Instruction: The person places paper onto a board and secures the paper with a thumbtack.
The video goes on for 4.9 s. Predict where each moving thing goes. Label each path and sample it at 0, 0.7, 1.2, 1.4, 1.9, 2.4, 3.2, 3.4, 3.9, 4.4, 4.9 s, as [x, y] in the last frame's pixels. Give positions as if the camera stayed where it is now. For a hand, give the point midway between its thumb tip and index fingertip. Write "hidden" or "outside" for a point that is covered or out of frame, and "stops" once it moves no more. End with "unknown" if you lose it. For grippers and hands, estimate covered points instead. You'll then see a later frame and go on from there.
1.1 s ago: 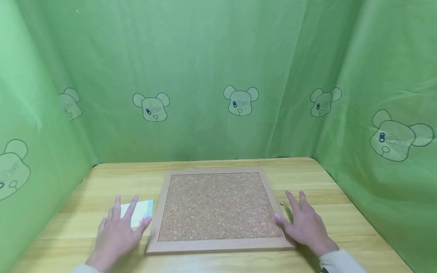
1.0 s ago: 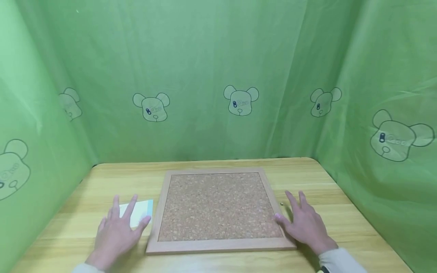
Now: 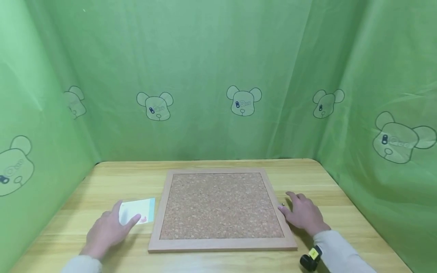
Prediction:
white note paper with blue edge: [136, 212] [135, 212] [135, 212] [135, 213] [135, 214] [136, 217] [135, 216] [134, 215] [132, 207] [133, 201] [135, 200]
left hand: [141, 205] [144, 214] [143, 217] [142, 218] [141, 218] [139, 218] [133, 214] [132, 213] [130, 208] [131, 201] [133, 200]

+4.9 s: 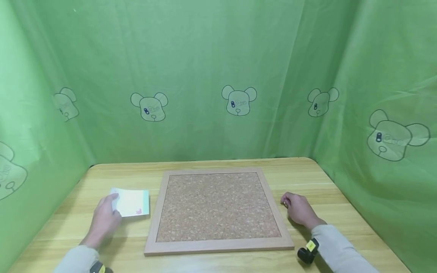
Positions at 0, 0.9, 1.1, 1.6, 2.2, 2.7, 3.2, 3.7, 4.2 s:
white note paper with blue edge: [130, 202] [133, 201] [135, 201] [137, 201] [140, 200] [140, 200] [141, 201] [143, 200] [146, 200]
left hand: [128, 202] [131, 201] [133, 200] [135, 199] [139, 199] [139, 199] [140, 199] [143, 198] [145, 197]
right hand: [294, 201] [291, 201] [291, 200] [290, 200] [287, 200] stops

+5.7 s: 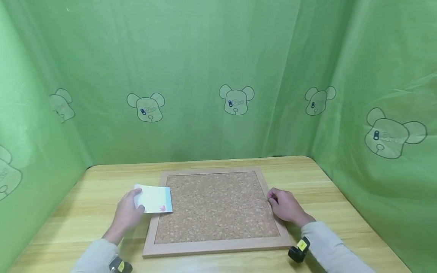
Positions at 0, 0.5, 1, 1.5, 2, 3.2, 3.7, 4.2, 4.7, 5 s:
white note paper with blue edge: [153, 199] [157, 198] [161, 198] [166, 198] [171, 199] [183, 199] [190, 198] [197, 198] [203, 199] [205, 200]
small pink thumbtack: [270, 198] [267, 197] [264, 197] [262, 196] [260, 195] [254, 194] [249, 195] [246, 195] [243, 195] [241, 195]
left hand: [153, 196] [156, 196] [161, 196] [165, 195] [171, 195] [183, 195] [189, 194] [197, 194] [203, 195] [206, 196]
right hand: [279, 198] [276, 198] [273, 197] [271, 196] [268, 196] [263, 195] [258, 197] [255, 196] [252, 196] [250, 195]

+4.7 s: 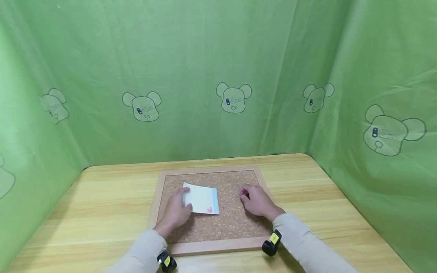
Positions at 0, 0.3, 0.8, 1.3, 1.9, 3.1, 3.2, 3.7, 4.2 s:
white note paper with blue edge: [201, 199] [204, 200] [209, 201] [214, 202] stops
small pink thumbtack: [242, 194] [239, 194] [235, 194] [229, 193] [222, 192] [213, 189] [213, 188] hidden hidden
left hand: [201, 195] [204, 196] [210, 197] [215, 200] [217, 204] stops
right hand: [251, 195] [248, 194] [244, 195] [239, 194] [232, 194] [225, 194] stops

